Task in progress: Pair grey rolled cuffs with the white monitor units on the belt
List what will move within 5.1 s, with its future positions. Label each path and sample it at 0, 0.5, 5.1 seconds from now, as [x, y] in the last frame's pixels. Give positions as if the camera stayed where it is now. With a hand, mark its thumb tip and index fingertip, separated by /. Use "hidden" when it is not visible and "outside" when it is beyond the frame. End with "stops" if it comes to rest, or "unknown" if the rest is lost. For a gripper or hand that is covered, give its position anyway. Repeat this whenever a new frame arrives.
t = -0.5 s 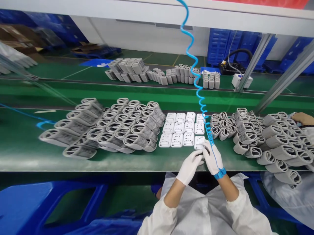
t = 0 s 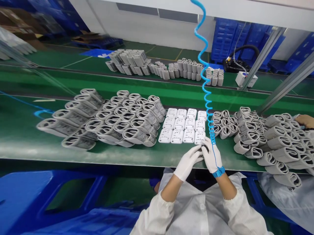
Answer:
left hand: [200, 151]/[203, 146] [176, 143]/[173, 133] unknown
right hand: [204, 147]/[200, 141] [196, 150]/[198, 136] unknown

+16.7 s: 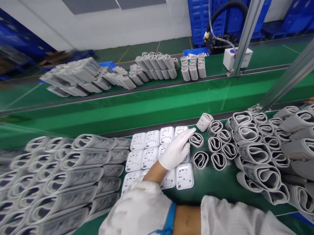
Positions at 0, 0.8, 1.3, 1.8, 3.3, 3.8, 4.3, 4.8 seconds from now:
grey rolled cuff: [196, 141] [196, 141] [196, 141] [196, 141] [196, 139] [192, 136] [181, 132] [159, 158]
left hand: [186, 142]/[195, 129] [185, 141]/[200, 134] [186, 141]/[198, 134] [186, 141]/[198, 135] [195, 146]/[195, 143] [187, 137]/[187, 140] [171, 128]/[171, 130] [145, 152]/[161, 145]
right hand: [176, 202]/[182, 197] [167, 205]/[173, 203] [176, 203]/[181, 201] [184, 200]/[186, 202] [172, 187]/[166, 202] unknown

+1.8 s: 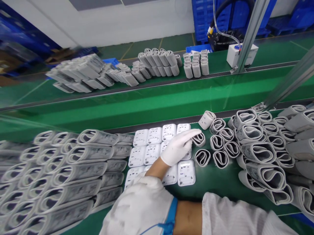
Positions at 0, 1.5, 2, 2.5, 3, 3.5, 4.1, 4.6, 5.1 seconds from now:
white square monitor unit: [186, 173] [186, 173] [186, 173] [186, 173] [186, 173] [186, 173] [186, 173] [192, 172] [199, 177]
grey rolled cuff: [199, 139] [198, 136] [194, 134] [184, 129] [161, 155] [196, 180] [200, 162] [199, 169] [213, 187]
left hand: [188, 138]/[201, 132] [197, 143]/[197, 141] [189, 135]/[189, 137] [173, 125]/[173, 127] [148, 148]/[164, 142] [182, 202]/[190, 190] [145, 181]/[157, 170] [198, 200]/[199, 198] [197, 202]/[187, 178]
right hand: [185, 197]/[187, 198] [174, 183]/[168, 197] unknown

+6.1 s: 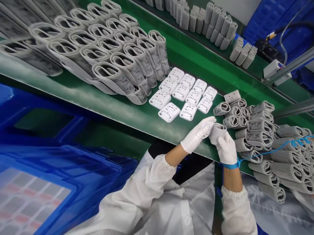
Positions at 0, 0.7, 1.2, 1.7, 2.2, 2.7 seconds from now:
left hand: [210, 124]/[215, 117] [206, 125]/[215, 116] [214, 133]/[216, 120] [207, 126]/[214, 120] [208, 131]/[214, 120] [209, 135]/[211, 119]

